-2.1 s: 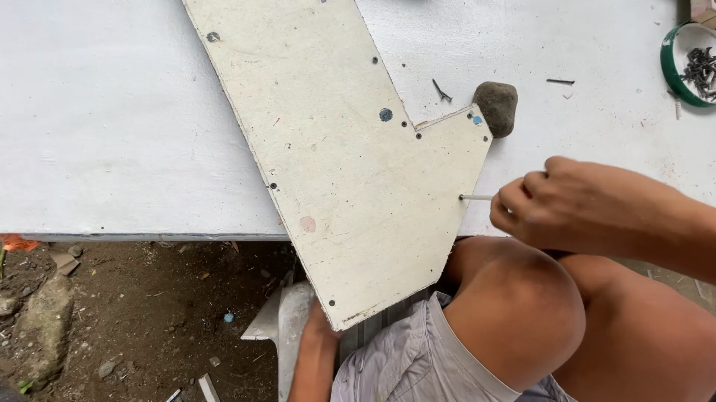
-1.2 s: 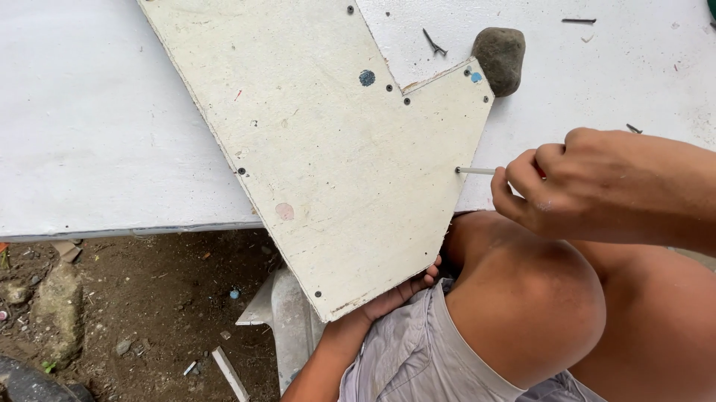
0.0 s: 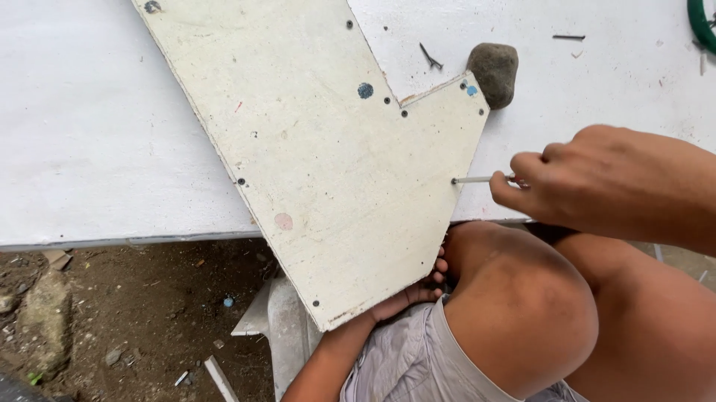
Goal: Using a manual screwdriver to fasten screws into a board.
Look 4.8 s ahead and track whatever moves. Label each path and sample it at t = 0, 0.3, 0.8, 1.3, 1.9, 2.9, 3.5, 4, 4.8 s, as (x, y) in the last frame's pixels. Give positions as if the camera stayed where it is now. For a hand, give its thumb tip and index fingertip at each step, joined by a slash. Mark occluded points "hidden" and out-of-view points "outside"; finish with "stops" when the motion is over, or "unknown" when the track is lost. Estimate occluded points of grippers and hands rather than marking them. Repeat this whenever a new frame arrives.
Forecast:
cream plywood board: (311, 134) (314, 137) (325, 160) (326, 147) (316, 112) (339, 144) (307, 98) (229, 7) (284, 67)
red-handled screwdriver: (506, 180) (506, 181) (537, 196) (503, 186) (485, 184) (508, 180) (566, 132) (640, 227) (597, 236)
left hand: (395, 234)/(435, 252) (391, 217)/(428, 230) (372, 212)/(397, 219) (359, 214)/(384, 221) (333, 235)/(359, 244) (341, 226)/(359, 231) (395, 256)/(415, 260) (500, 343)/(503, 351) (429, 273)/(445, 265)
right hand: (565, 172)/(525, 180) (551, 179)/(523, 184) (567, 247)/(520, 187) (511, 182)/(499, 188) (537, 159)/(540, 186) (503, 175)/(506, 189) (561, 146)/(566, 154) (634, 234)/(624, 212) (596, 246)/(588, 220)

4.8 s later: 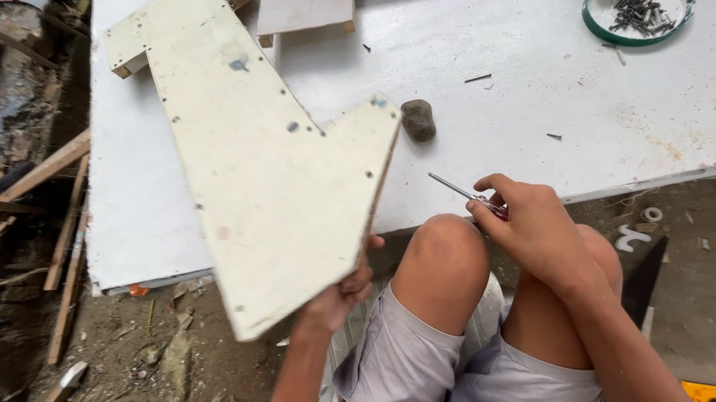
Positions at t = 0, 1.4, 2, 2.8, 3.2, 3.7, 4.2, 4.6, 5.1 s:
cream plywood board: (252, 145) (285, 181) (274, 172) stops
red-handled screwdriver: (479, 201) (423, 200) (420, 200) (410, 188) (393, 194) (403, 191) (430, 205) (394, 196) (399, 190)
left hand: (354, 245)/(377, 244) (385, 209)/(383, 201) (386, 207)/(384, 200) (405, 198)/(404, 191) (397, 203)/(388, 184) (391, 207)/(376, 184) (386, 204)/(375, 183) (392, 206)/(377, 187) (395, 205)/(380, 185)
right hand: (473, 207)/(475, 192) (436, 209)/(421, 201) (435, 212)/(422, 201) (404, 193)/(406, 203) (417, 195)/(412, 196) (424, 179)/(418, 190) (451, 215)/(421, 205) (393, 194)/(400, 200) (399, 190)/(406, 196)

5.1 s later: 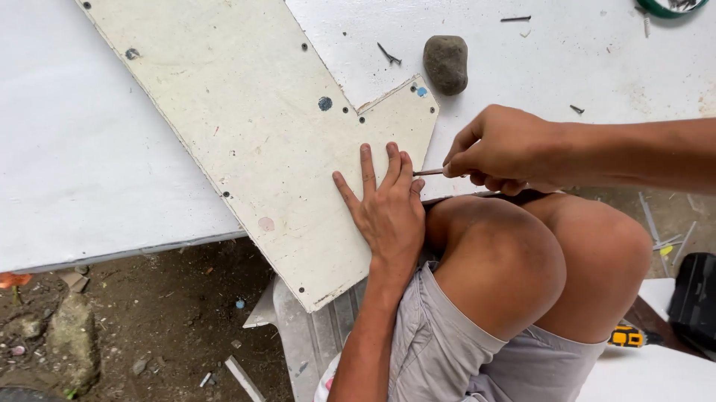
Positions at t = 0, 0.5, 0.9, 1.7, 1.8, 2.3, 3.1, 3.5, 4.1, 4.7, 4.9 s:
cream plywood board: (263, 123) (263, 123) (263, 123) (263, 123) (263, 123) (263, 123) (263, 123) (263, 123) (263, 123) (265, 72) (273, 64)
red-handled screwdriver: (445, 171) (436, 176) (428, 178) (459, 174) (449, 175) (457, 174) (470, 177) (460, 177) (508, 100) outside (538, 43)
gray-brown stone: (445, 64) (445, 64) (445, 64) (445, 64) (445, 64) (445, 64) (445, 64) (445, 64) (445, 64) outside outside
left hand: (423, 183)/(406, 155) (422, 184)/(405, 157) (424, 186)/(406, 159) (417, 180)/(403, 155) (418, 180)/(403, 155) (419, 180)/(404, 153) (421, 177)/(407, 151) (416, 181)/(404, 153) (267, 264)/(233, 250) (333, 245)/(298, 241) (344, 228)/(334, 240)
right hand: (447, 172)/(455, 180) (469, 177)/(489, 183) (424, 172)/(440, 169) (454, 184)/(464, 180) (476, 171)/(464, 178) (450, 175)/(463, 181) (461, 194)/(477, 187) (458, 185)/(472, 194) (496, 123)/(528, 138) (496, 13)/(535, 3) (534, 65)/(534, 53)

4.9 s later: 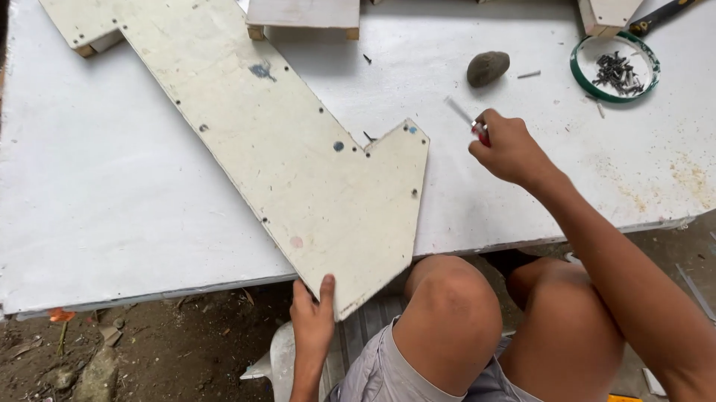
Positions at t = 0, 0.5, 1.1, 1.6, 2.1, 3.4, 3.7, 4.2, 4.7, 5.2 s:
red-handled screwdriver: (477, 126) (460, 177) (463, 175) (456, 149) (463, 155) (465, 163) (461, 154) (463, 153) (463, 146) (464, 144)
left hand: (327, 277)/(320, 290) (365, 238)/(345, 261) (416, 184)/(418, 176) (420, 182)/(416, 178) (421, 172)/(432, 169) (429, 182)/(437, 175) (423, 180)/(434, 174) (428, 182)/(434, 177) stops
right hand: (474, 142)/(476, 133) (467, 189)/(457, 179) (470, 187)/(456, 176) (474, 158)/(464, 139) (473, 150)/(485, 149) (484, 140)/(511, 165) (477, 161)/(495, 153) (452, 158)/(482, 161) (460, 139)/(495, 162) (456, 142)/(492, 158)

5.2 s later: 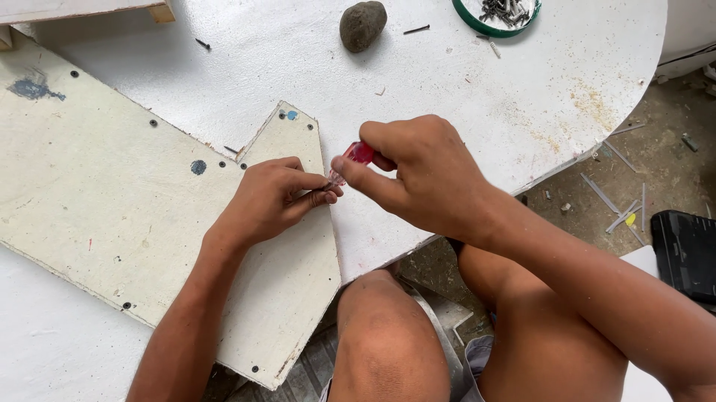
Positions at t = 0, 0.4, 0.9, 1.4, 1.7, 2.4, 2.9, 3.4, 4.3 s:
left hand: (333, 197)/(339, 193) (334, 195)/(335, 195) (336, 195)/(333, 198) (334, 200)/(323, 206) (337, 198)/(333, 200) (334, 189)/(342, 193) (333, 191)/(343, 188) (332, 192)/(343, 190) (329, 192)/(338, 197)
right hand: (339, 161)/(393, 170) (329, 178)/(362, 157) (344, 163)/(398, 162) (362, 170)/(359, 156) (371, 166)/(357, 151) (381, 156)/(365, 140) (369, 130)/(413, 160) (351, 152)/(403, 168) (363, 169)/(384, 154)

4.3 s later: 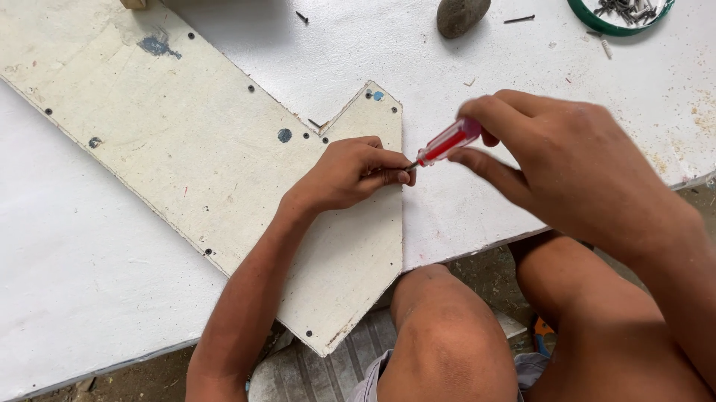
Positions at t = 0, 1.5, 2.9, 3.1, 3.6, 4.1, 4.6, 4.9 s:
red-handled screwdriver: (443, 145) (441, 149) (434, 154) (430, 158) (447, 158) (445, 161) (456, 166) (451, 165)
right hand: (457, 156)/(483, 143) (459, 149)/(470, 136) (458, 153)/(485, 147) (448, 165)/(477, 153) (464, 166)/(467, 134) (466, 162)/(490, 153) (468, 179)/(498, 159) (471, 165)/(502, 158)

